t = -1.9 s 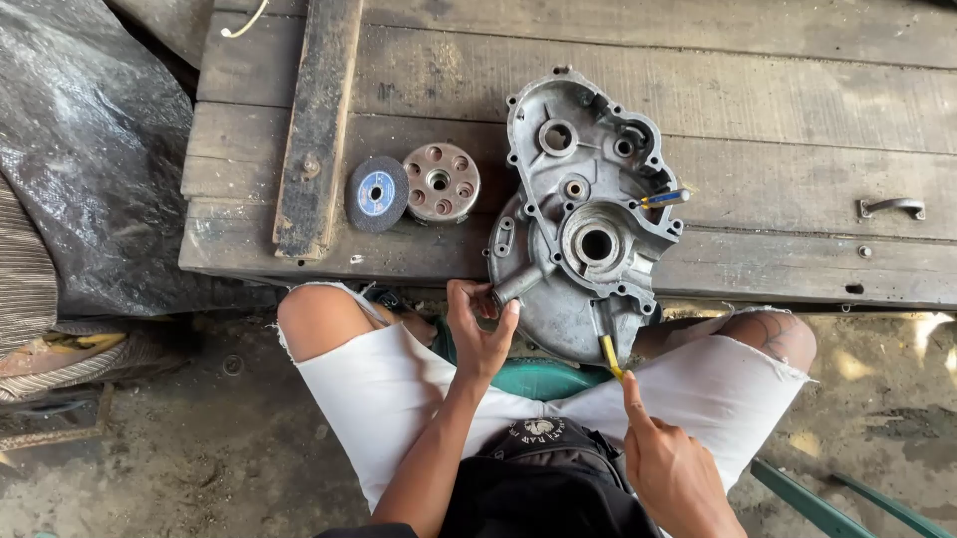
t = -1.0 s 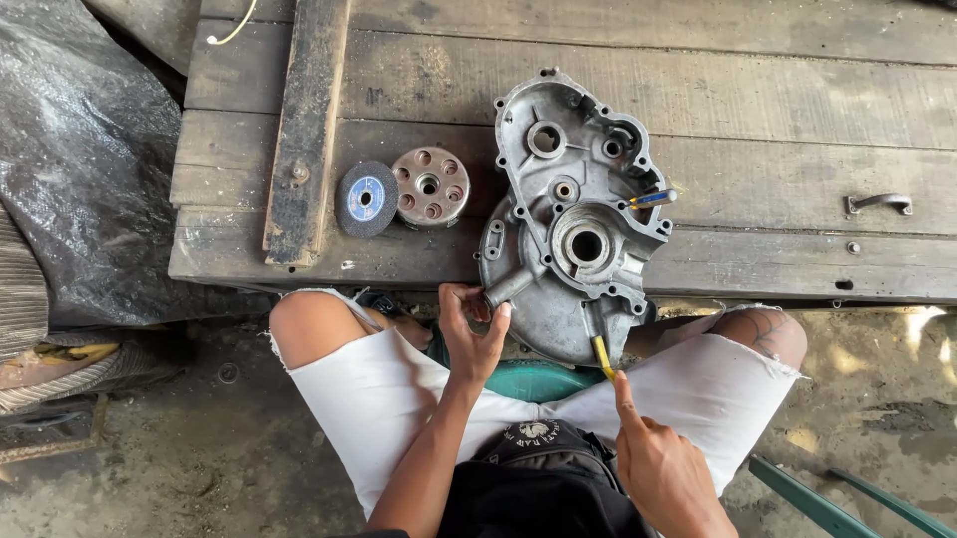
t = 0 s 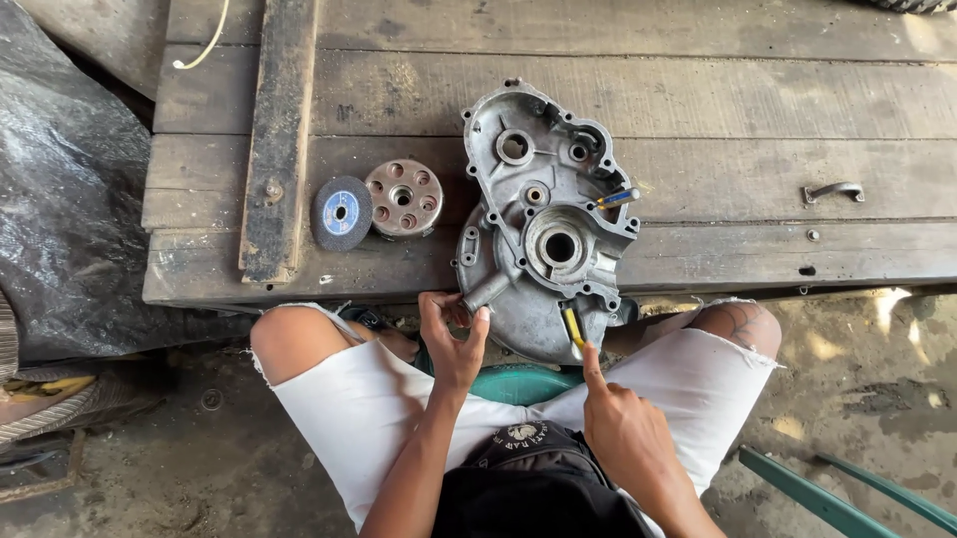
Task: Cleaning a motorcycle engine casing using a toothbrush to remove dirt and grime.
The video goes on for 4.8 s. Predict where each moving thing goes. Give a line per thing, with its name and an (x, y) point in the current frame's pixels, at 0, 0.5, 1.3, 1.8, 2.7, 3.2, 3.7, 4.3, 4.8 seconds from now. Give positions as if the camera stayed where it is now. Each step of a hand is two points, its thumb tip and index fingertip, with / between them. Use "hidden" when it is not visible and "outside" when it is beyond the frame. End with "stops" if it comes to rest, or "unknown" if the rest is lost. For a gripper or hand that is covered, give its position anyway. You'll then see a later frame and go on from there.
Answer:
yellow toothbrush: (579, 341) (583, 346) (558, 365) (595, 353) (598, 349) (585, 344) (582, 343) (575, 346) (586, 348)
right hand: (594, 399)/(587, 343) (596, 410)/(590, 353) (590, 418)/(571, 362) (612, 407)/(608, 355) (607, 403)/(611, 355) (597, 410)/(597, 354) (590, 396)/(593, 353) (583, 394)/(585, 352) (593, 397)/(596, 355)

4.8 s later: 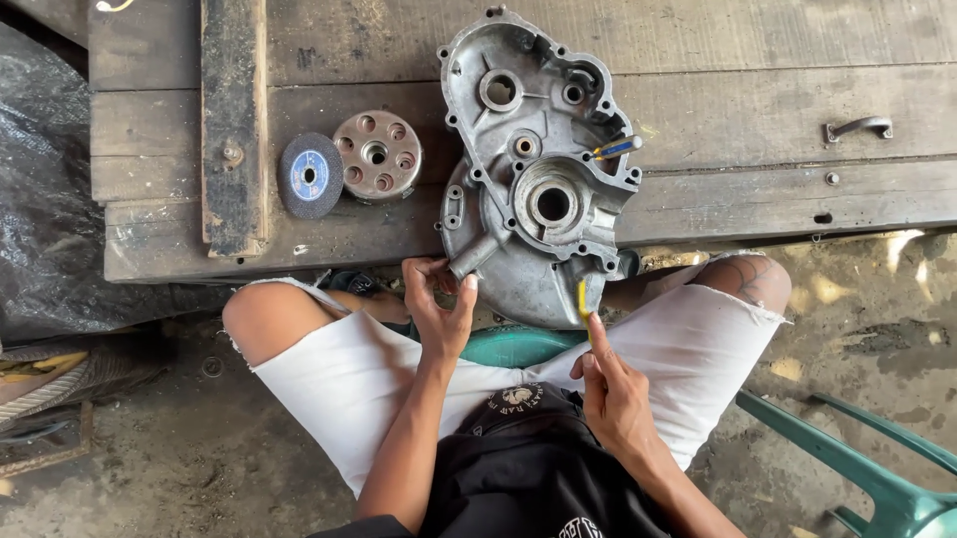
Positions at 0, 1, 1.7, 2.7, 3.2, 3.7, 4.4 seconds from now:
yellow toothbrush: (585, 312) (572, 298) (606, 310) (601, 294) (599, 295) (585, 326) (575, 298)
right hand: (592, 363)/(595, 321) (595, 363)/(581, 299) (632, 370)/(617, 311) (622, 358)/(610, 299) (618, 356)/(611, 298) (613, 393)/(595, 331) (599, 362)/(582, 301)

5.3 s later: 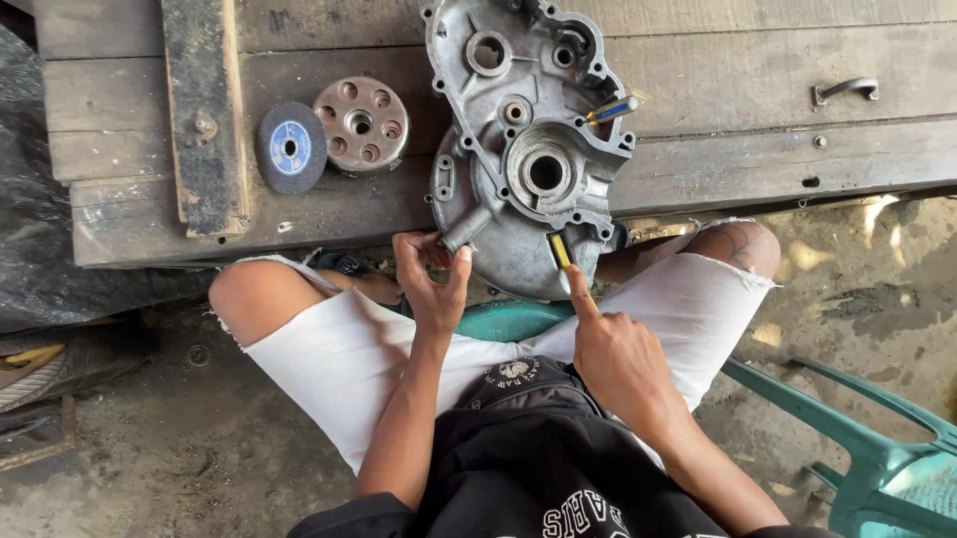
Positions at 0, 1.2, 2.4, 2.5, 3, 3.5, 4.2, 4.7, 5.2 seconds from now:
yellow toothbrush: (567, 266) (569, 274) (572, 279) (579, 297) (553, 282) (535, 269) (518, 213) (510, 208) (496, 196)
right hand: (592, 334)/(574, 267) (593, 342)/(575, 280) (597, 358)/(580, 284) (606, 375)/(585, 306) (587, 339)/(557, 292) (572, 328)/(542, 274) (546, 267)/(523, 218) (538, 271)/(515, 215) (524, 257)/(499, 200)

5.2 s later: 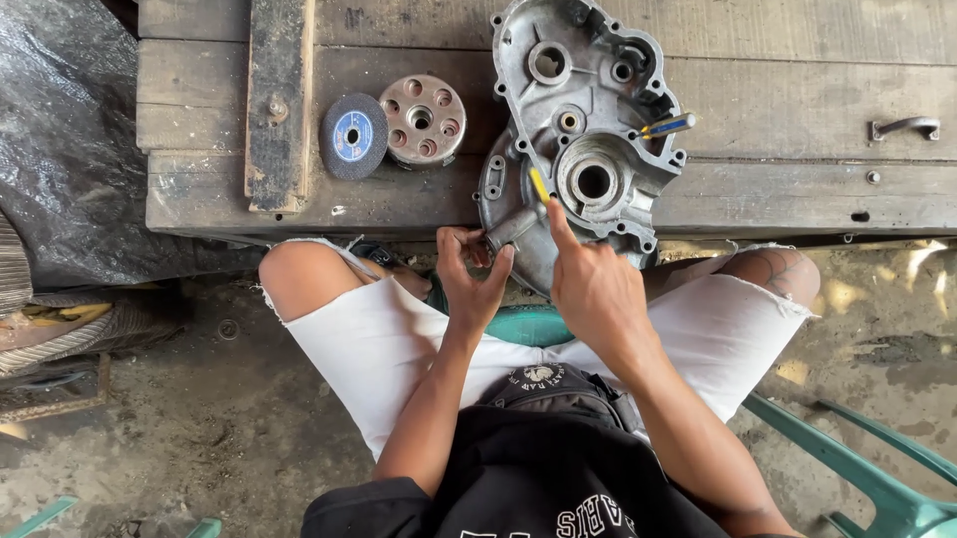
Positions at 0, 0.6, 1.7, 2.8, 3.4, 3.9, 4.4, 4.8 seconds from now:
yellow toothbrush: (546, 199) (543, 190) (545, 195) (535, 167) (552, 168) (555, 182) (572, 219) (574, 218)
right hand: (567, 260)/(547, 203) (560, 259)/(546, 195) (566, 257)/(548, 199) (556, 226)/(545, 171) (570, 228)/(558, 177) (571, 256)/(561, 189) (599, 284)/(577, 227) (615, 282)/(582, 228)

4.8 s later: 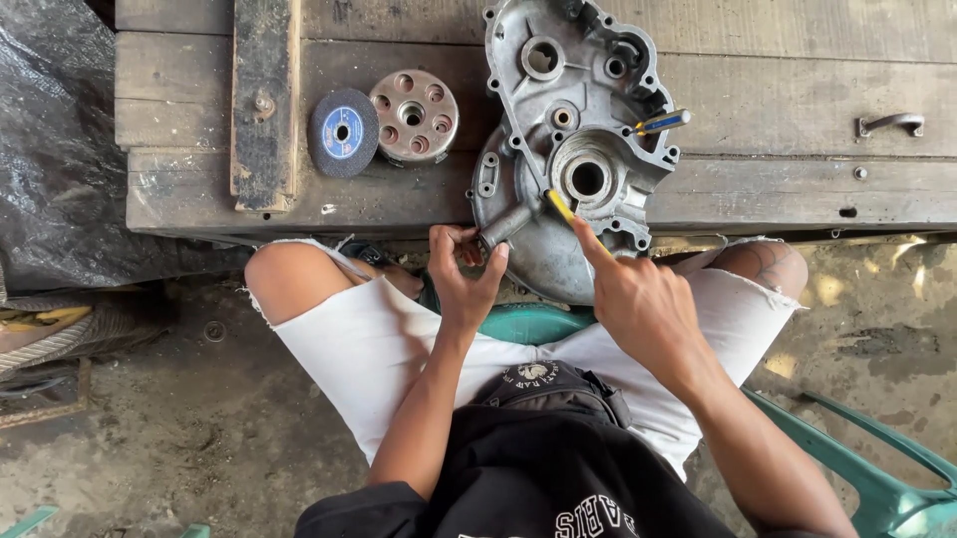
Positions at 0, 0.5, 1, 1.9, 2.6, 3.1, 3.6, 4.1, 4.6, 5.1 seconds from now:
yellow toothbrush: (568, 215) (588, 230) (607, 234) (537, 166) (527, 152) (526, 146) (519, 142) (497, 77) (498, 28) (494, 29)
right hand: (610, 279)/(576, 225) (640, 281)/(602, 241) (681, 265)/(623, 233) (580, 221)/(547, 173) (568, 202)/(539, 170) (568, 191)/(539, 157) (557, 191)/(528, 153) (529, 121)/(508, 77) (538, 59)/(513, 32) (543, 61)/(509, 33)

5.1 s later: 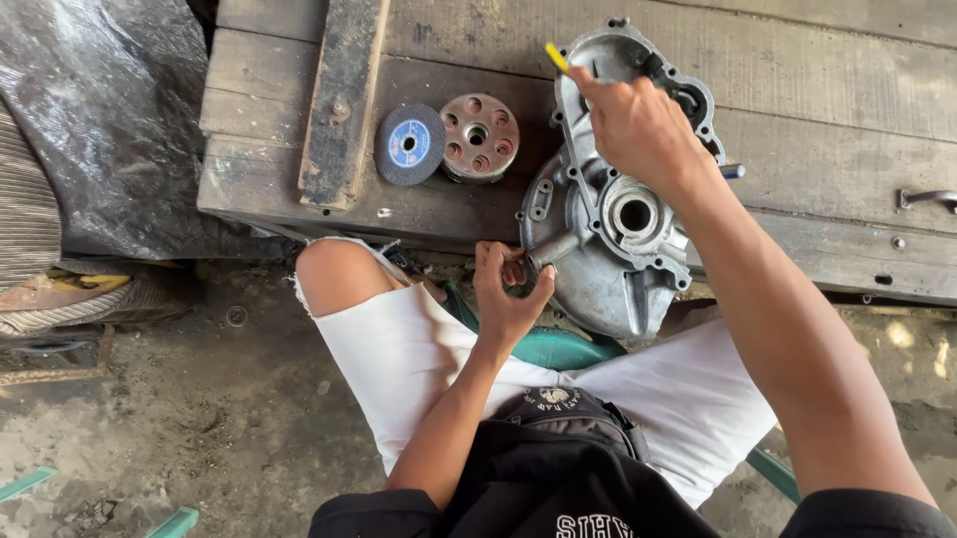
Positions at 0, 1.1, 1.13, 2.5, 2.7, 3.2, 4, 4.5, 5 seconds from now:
yellow toothbrush: (564, 66) (605, 235) (609, 240) (612, 240) (626, 256) (625, 274) (632, 302) (630, 298) (613, 292)
right hand: (607, 99)/(576, 71) (630, 292)/(613, 235) (632, 296)/(615, 239) (634, 294)/(620, 243) (648, 307)/(637, 254) (645, 316)/(636, 275) (660, 357)/(642, 304) (652, 358)/(634, 305) (644, 342)/(624, 296)

